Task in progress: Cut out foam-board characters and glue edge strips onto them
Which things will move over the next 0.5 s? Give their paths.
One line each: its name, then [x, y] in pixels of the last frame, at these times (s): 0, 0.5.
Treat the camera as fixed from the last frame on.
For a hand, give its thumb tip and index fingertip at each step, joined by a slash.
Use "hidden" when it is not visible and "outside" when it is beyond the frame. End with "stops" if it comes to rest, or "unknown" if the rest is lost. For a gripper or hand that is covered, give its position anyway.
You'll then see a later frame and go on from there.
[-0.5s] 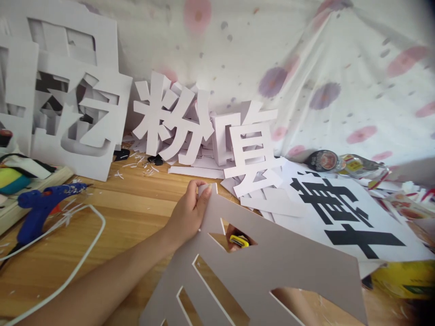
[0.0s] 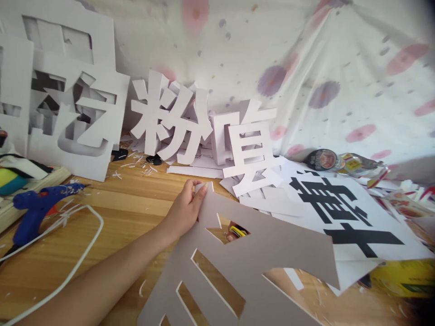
white foam-board character being trimmed: [228, 270] [233, 218]
left hand: [206, 184]/[203, 189] [173, 164]/[175, 168]

